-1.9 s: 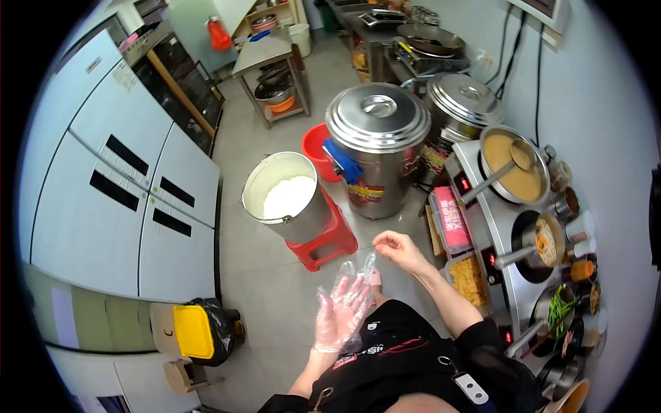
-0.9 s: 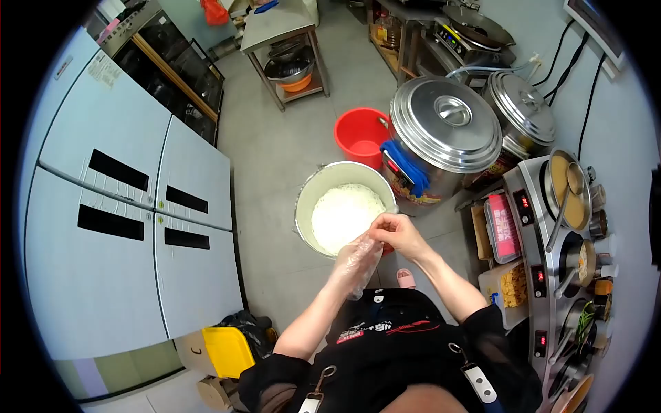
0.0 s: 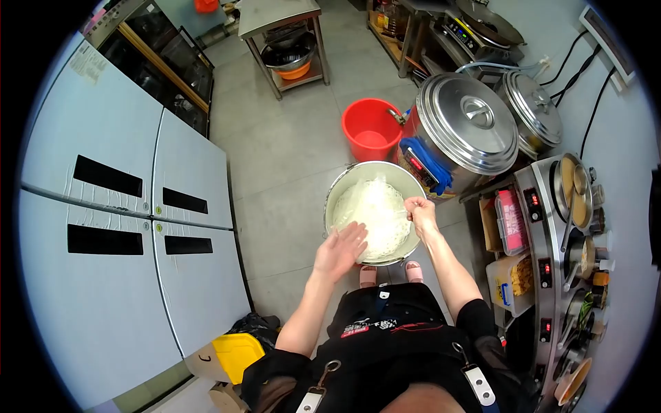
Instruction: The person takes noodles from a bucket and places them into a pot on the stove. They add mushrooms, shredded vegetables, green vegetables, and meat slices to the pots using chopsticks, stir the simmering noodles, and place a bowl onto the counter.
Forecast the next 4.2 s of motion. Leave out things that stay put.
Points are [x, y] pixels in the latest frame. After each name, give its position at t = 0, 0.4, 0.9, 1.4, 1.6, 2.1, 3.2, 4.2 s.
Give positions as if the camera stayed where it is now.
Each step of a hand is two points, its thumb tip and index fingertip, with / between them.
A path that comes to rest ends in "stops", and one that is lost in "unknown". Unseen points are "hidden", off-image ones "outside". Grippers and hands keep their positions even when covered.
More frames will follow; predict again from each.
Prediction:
clear plastic glove: [374, 212] [352, 206] [347, 224] [332, 220] [329, 225] [371, 243] hidden hidden
left hand: [333, 227]/[356, 223] [327, 226]/[347, 227] [320, 236]/[321, 237] [335, 225]/[334, 227] [325, 237]/[324, 237] [360, 264]/[354, 250] [537, 330]/[537, 327] [580, 318]/[579, 315]
right hand: [404, 201]/[403, 202] [373, 224]/[370, 207] [353, 234]/[352, 235] [336, 241]/[332, 239] [337, 244]/[331, 240] [431, 303]/[433, 294] [548, 376]/[549, 375] [581, 356]/[588, 350]

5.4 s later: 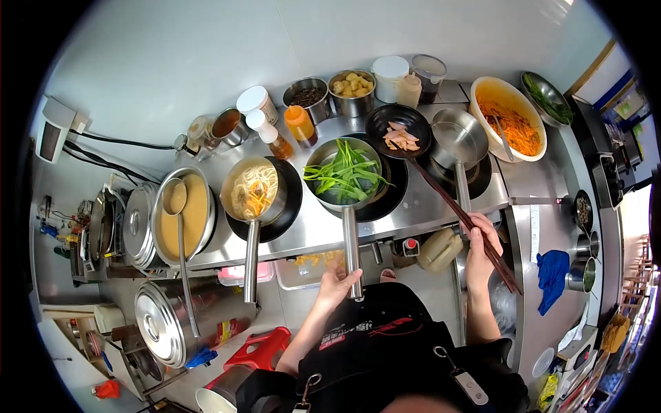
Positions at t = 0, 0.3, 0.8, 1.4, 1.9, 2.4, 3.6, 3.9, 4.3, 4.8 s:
long brown wooden chopsticks: [465, 221] [485, 223] [483, 203] [463, 171] [461, 178] [457, 174] [454, 174] [445, 169] [480, 165] [436, 176]
left hand: [356, 269]/[342, 255] [355, 271]/[341, 252] [351, 271]/[339, 251] [308, 288]/[308, 284] [309, 289]/[310, 286] [312, 289]/[313, 287] [311, 292]/[313, 291] [311, 292]/[313, 290] [308, 296]/[311, 294] [252, 319]/[251, 318]
right hand: [475, 228]/[472, 219] [502, 232]/[498, 224] [490, 202]/[487, 196] [463, 163]/[463, 159] [464, 172]/[464, 169] [462, 173]/[462, 169] [459, 173]/[460, 169] [451, 171]/[452, 166] [490, 157]/[479, 153] [408, 177]/[397, 173]

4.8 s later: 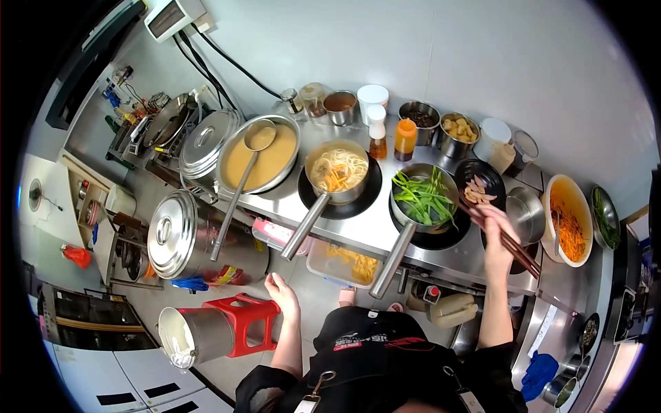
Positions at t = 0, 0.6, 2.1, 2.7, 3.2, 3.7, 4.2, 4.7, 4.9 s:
long brown wooden chopsticks: [498, 235] [338, 167] [356, 175] [358, 173] [341, 167] [368, 168] [357, 160] [347, 173] [357, 170]
left hand: [275, 274]/[272, 274] [299, 244]/[296, 236] [299, 244]/[295, 237] [299, 245]/[294, 238] [298, 245]/[294, 236] stops
right hand: [489, 219]/[483, 211] [329, 166]/[333, 164] [355, 177]/[356, 172] [356, 176]/[357, 171] [341, 170]/[342, 167] [363, 161]/[365, 163] [351, 156]/[353, 154] [342, 171]/[345, 169] [353, 168]/[354, 167]

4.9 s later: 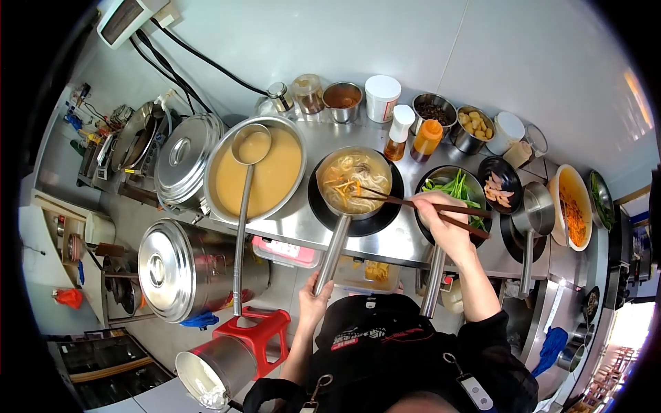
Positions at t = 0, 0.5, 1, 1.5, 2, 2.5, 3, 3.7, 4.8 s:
long brown wooden chopsticks: [423, 206] [406, 189] [423, 200] [414, 208] [460, 229] [469, 230] [435, 226] [429, 207] [434, 193]
steel saucepan of noodles: [353, 182] [356, 183] [355, 184] [359, 185] [378, 186] [370, 188] [364, 189] [355, 187] [353, 184]
left hand: [331, 283]/[323, 273] [332, 283]/[322, 272] [331, 283]/[323, 272] [331, 283]/[321, 271] [332, 285]/[323, 272] [323, 282]/[309, 270] [320, 285]/[308, 276] [326, 285]/[317, 276] [327, 282]/[319, 267]
right hand: [418, 204]/[417, 202] [403, 191]/[402, 188] [425, 199]/[424, 194] [411, 209]/[410, 204] [474, 230]/[464, 227] [506, 241]/[492, 236] [433, 225]/[430, 221] [428, 206]/[426, 201] [433, 189]/[429, 187]

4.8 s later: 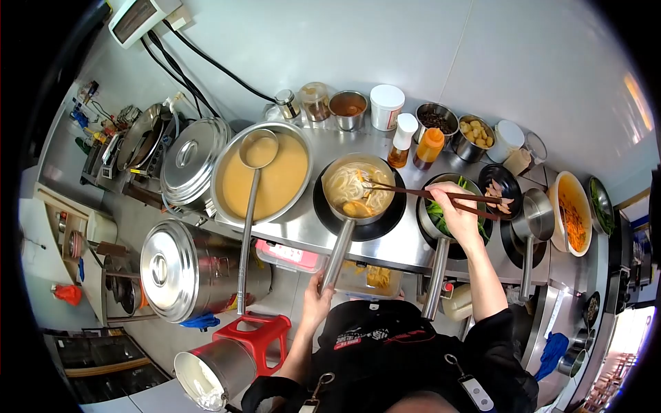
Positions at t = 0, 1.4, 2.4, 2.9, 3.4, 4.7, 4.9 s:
long brown wooden chopsticks: [436, 196] [409, 214] [409, 218] [429, 205] stops
left hand: [331, 284]/[323, 269] [313, 355]/[316, 361] [315, 353]/[317, 359] [315, 354]/[316, 360] [316, 356]/[316, 361] [306, 277]/[306, 271] [313, 272]/[312, 267]
right hand: [435, 192]/[431, 191] [404, 215]/[403, 212] [402, 221]/[402, 217] [429, 204]/[428, 199] stops

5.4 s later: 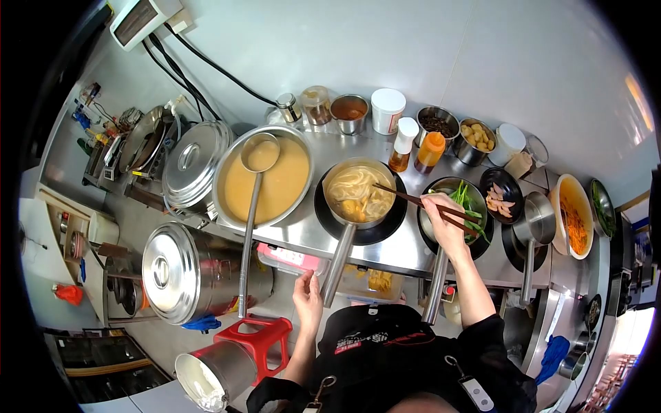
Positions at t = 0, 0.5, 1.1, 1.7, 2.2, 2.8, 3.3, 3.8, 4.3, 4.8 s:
long brown wooden chopsticks: [429, 205] [404, 206] [414, 201] [426, 203] [427, 215] [426, 211] [423, 215] [411, 212] [406, 223] [409, 224]
right hand: [427, 202]/[426, 201] [401, 209]/[399, 202] [403, 200]/[403, 200] [417, 198]/[417, 196] [425, 213]/[425, 209] [423, 209]/[422, 206] [417, 213]/[417, 210] [406, 212]/[405, 209] [400, 223]/[400, 221] [402, 223]/[402, 222]

